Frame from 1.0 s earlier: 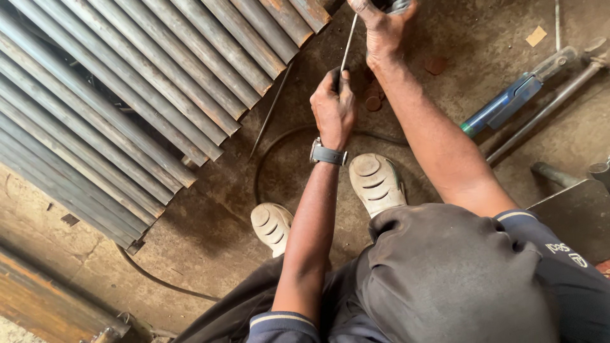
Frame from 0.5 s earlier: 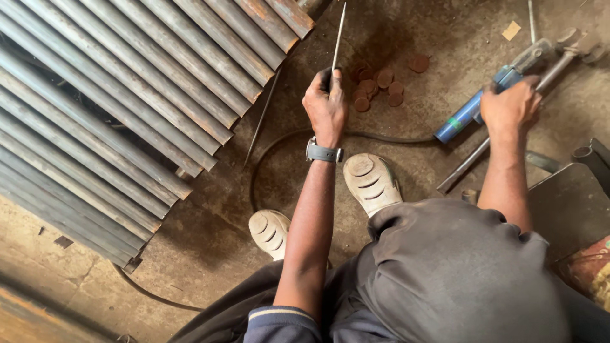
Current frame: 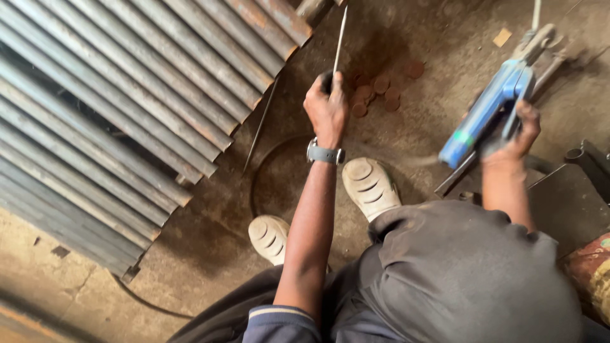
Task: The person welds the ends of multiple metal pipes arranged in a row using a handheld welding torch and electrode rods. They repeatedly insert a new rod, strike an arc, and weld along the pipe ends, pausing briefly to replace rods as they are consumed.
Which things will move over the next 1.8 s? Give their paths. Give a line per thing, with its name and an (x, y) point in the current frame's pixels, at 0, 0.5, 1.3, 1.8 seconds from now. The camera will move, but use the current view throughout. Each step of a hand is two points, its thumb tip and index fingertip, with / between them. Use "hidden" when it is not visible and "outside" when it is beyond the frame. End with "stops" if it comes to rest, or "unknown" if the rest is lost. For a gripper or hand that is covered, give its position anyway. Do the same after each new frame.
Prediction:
blue welding electrode holder: (496, 100) (395, 88) (396, 70) (398, 75)
thin metal rod: (340, 43) (347, 30) (349, 28) hidden
left hand: (338, 71)/(336, 73) (343, 63)/(343, 63) (345, 60)/(344, 59) (345, 58)/(346, 56)
right hand: (514, 105)/(499, 88) (379, 120)/(421, 66) (376, 110)/(423, 48) (374, 107)/(421, 48)

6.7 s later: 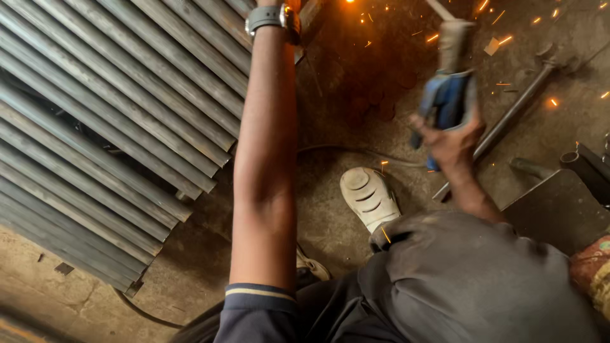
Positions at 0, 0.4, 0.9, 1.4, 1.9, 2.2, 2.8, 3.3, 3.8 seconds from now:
blue welding electrode holder: (448, 91) (472, 108) (472, 113) stops
thin metal rod: hidden hidden (239, 147) (313, 88) (311, 88) (322, 88) (294, 119) (298, 103) (301, 93)
small rusty metal disc: hidden hidden hidden (372, 110) (351, 114) hidden hidden hidden hidden
right hand: (415, 119)/(464, 81) (460, 114)/(483, 98) (381, 100)/(380, 87) (375, 111)/(373, 104) (357, 120)/(356, 105) (341, 119)/(344, 104) (303, 62)/(329, 45) (300, 63)/(314, 54) (329, 71)/(346, 45)

